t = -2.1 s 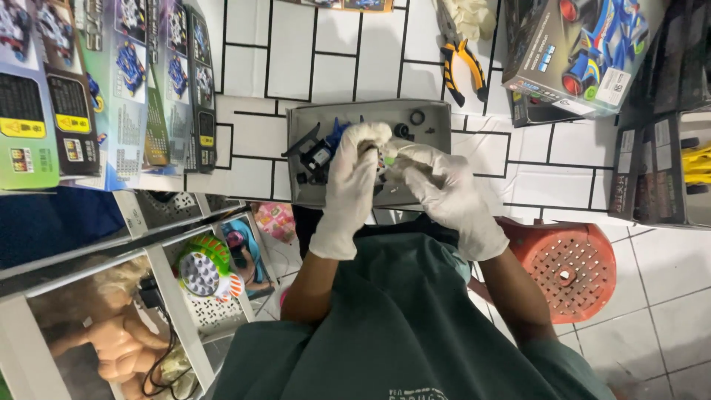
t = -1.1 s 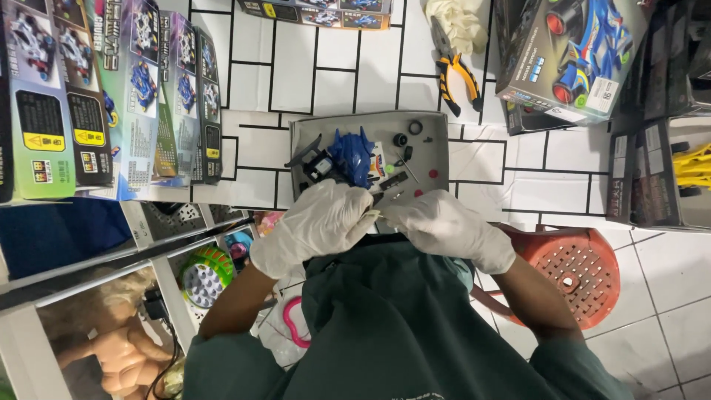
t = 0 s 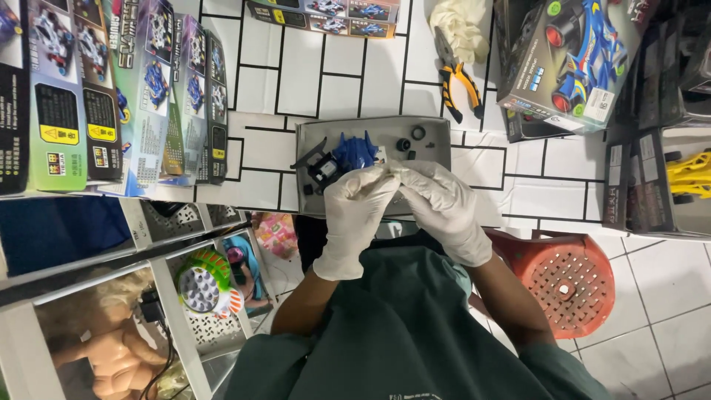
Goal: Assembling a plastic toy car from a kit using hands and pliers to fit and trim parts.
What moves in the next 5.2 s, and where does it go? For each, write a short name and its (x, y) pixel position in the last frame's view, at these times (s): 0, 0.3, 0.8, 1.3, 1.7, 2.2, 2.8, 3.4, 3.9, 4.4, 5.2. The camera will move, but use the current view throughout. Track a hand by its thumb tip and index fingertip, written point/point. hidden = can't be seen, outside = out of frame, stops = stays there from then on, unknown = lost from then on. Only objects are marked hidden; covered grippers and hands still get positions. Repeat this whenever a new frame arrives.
black toy car chassis: (324, 172) (324, 172) (324, 172) (324, 172) (324, 172) (338, 178) (356, 154) (367, 168) (364, 174) (356, 169) (360, 176)
small silver motor: (328, 168) (328, 168) (328, 168) (328, 168) (328, 168) (327, 166) (353, 136) hidden hidden (360, 143) hidden
left hand: (388, 175)/(383, 163) (403, 168)/(394, 168) (403, 170)/(401, 162) (407, 169)/(398, 153) (392, 174)/(386, 151) (327, 188)/(313, 198) (350, 153)/(350, 150) (363, 172)/(357, 181) (359, 170)/(354, 189) (344, 154)/(347, 157) (359, 169)/(372, 153)
right hand: (403, 184)/(399, 169) (408, 168)/(416, 161) (406, 171)/(410, 172) (407, 170)/(425, 170) (414, 173)/(408, 166) (372, 200)/(373, 180) (377, 186)/(376, 174) (362, 155)/(374, 147) (369, 163)/(366, 151) (397, 171)/(398, 140) (371, 160)/(372, 169)

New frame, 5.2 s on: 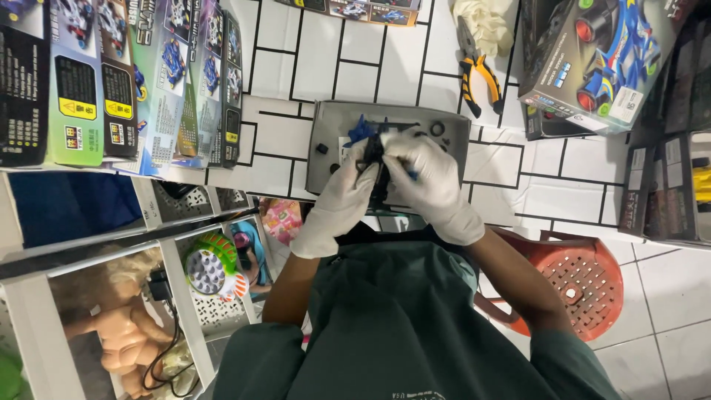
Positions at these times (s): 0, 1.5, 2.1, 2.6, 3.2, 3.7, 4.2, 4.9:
orange-handled pliers: (473, 67) (473, 67) (473, 67) (473, 67) (473, 57) (478, 106) (435, 181) (434, 196)
black toy car chassis: (375, 164) (381, 160) (382, 142) (410, 152) (401, 137) stops
small silver motor: hidden hidden hidden hidden hidden (388, 131) (398, 146) (400, 165)
left hand: (374, 157)/(387, 141) (373, 111)/(374, 86) (399, 135)/(377, 124) (418, 142)/(416, 120) (399, 135)/(389, 125) (393, 130)/(389, 123) (401, 154)/(404, 141) (411, 174)/(402, 160)
right hand: (385, 149)/(385, 158) (423, 144)/(411, 142) (407, 167)/(411, 153) (433, 157)/(435, 143) (469, 69)/(504, 60) (466, 122)/(472, 121) (453, 206)/(437, 187) (444, 213)/(442, 205)

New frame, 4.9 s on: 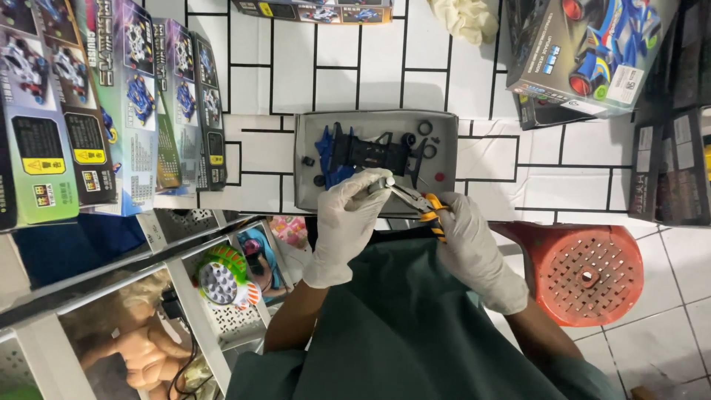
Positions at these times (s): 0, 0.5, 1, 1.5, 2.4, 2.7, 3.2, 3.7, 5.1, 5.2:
orange-handled pliers: (425, 204) (427, 217) (430, 223) (441, 223) (425, 229) (434, 227) (462, 222) (461, 75) (416, 67) (416, 67)
small silver motor: (381, 183) (394, 187) (407, 189) (421, 185) (413, 189) (423, 187) (418, 202) (414, 217) stops
left hand: (394, 190)/(384, 176) (402, 196)/(398, 182) (405, 195)/(401, 182) (414, 190)/(409, 178) (404, 196)/(402, 179) (421, 193)/(416, 178) (403, 172)/(405, 160) (412, 198)/(407, 181) (305, 165)/(292, 138) (300, 141)/(292, 115)
right hand: (438, 220)/(435, 212) (428, 241)/(429, 228) (434, 244)/(424, 225) (442, 248)/(431, 226) (422, 252)/(428, 229) (427, 245)/(420, 238) (449, 251)/(446, 243) (461, 86)/(473, 79) (447, 172)/(448, 142) (446, 147)/(450, 120)

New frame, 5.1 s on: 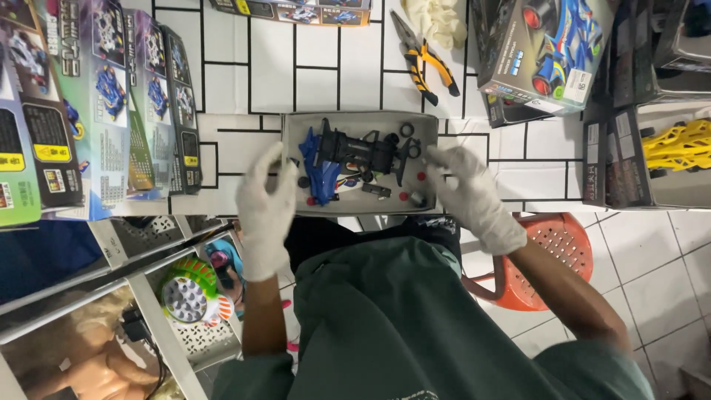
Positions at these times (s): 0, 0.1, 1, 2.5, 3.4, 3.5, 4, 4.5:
grey cardboard box tray of loose parts: (359, 163) (359, 163) (364, 162) (399, 137) (358, 176) (365, 178) (385, 201) (380, 185)
box lid with blue race car picture: hidden hidden hidden hidden (367, 97) (368, 128) (386, 145) (380, 130)
left hand: (294, 165)/(280, 138) (287, 141)/(279, 114) (282, 129)/(295, 105) (288, 179)/(277, 131) (282, 224)/(277, 173) (293, 168)/(292, 137) (321, 167)/(298, 147) (313, 202)/(298, 179)
right hand: (430, 169)/(432, 140) (428, 146)/(432, 119) (423, 111)/(428, 112) (461, 59)/(457, 51) (456, 96)/(455, 64) (459, 136)/(455, 109) (460, 196)/(461, 174) (451, 171)/(448, 157)

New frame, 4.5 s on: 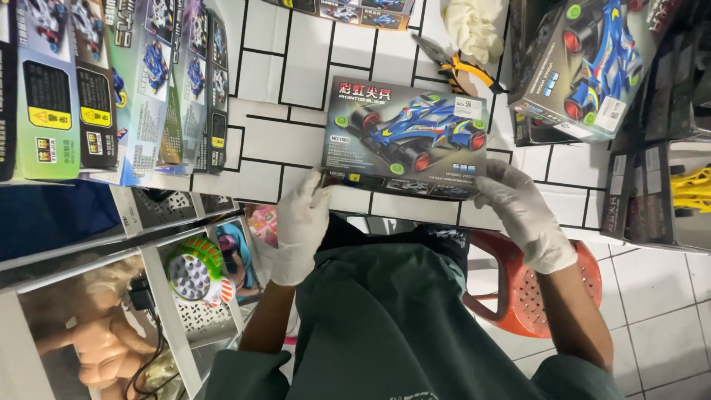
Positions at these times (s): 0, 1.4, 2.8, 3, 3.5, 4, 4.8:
box lid with blue race car picture: (405, 131) (412, 118) (416, 132) (425, 131) (418, 135) (424, 140) (405, 151)
left hand: (330, 194)/(318, 169) (343, 173)/(319, 155) (359, 184)/(332, 146) (355, 185)/(336, 153) (328, 182)/(319, 144) (364, 129)/(341, 97) (325, 82)/(326, 93)
right hand: (472, 180)/(471, 166) (467, 156)/(485, 136) (479, 136)/(482, 125) (487, 133)/(476, 136) (481, 136)/(474, 149) (478, 122)/(480, 125) (464, 132)/(474, 121)

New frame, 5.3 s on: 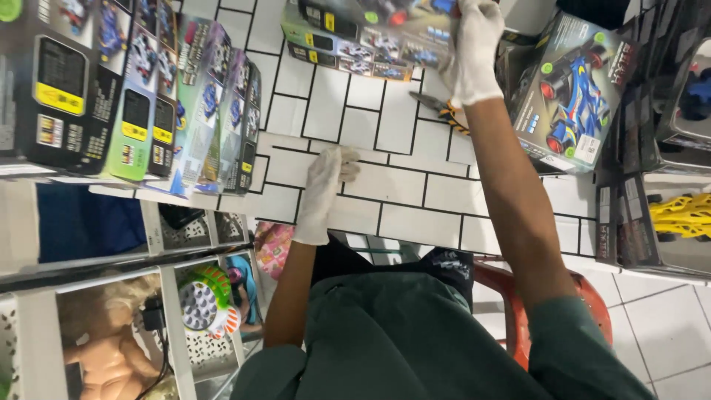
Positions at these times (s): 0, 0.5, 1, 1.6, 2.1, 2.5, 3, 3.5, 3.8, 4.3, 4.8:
box lid with blue race car picture: (383, 17) (360, 2) (364, 4) (364, 4) (364, 4) hidden hidden hidden hidden hidden hidden
box lid with blue race car picture: (569, 94) (569, 94) (569, 94) (574, 89) (417, 186) (411, 173) (394, 162) (332, 246) (362, 194) hidden hidden
grey cardboard box tray with yellow car: hidden hidden hidden hidden hidden hidden hidden (417, 156) (488, 152) (399, 185) (395, 183)
left hand: (339, 150)/(355, 150) (343, 165)/(350, 155) (318, 177)/(330, 173) (330, 188)/(337, 176) (326, 173)/(331, 164) (363, 183)/(340, 166) (266, 235)/(281, 167) (265, 260)/(257, 242) (299, 198)/(293, 182) (337, 196)/(326, 175) (372, 199)/(352, 165)
right hand: outside/(471, 10) outside outside (569, 137)/(583, 157) (468, 161)/(475, 155) (457, 189)/(471, 174) (494, 201)/(486, 202) (493, 174)/(484, 161) (579, 175)/(581, 201) (465, 192)/(467, 180) (421, 184)/(424, 176)

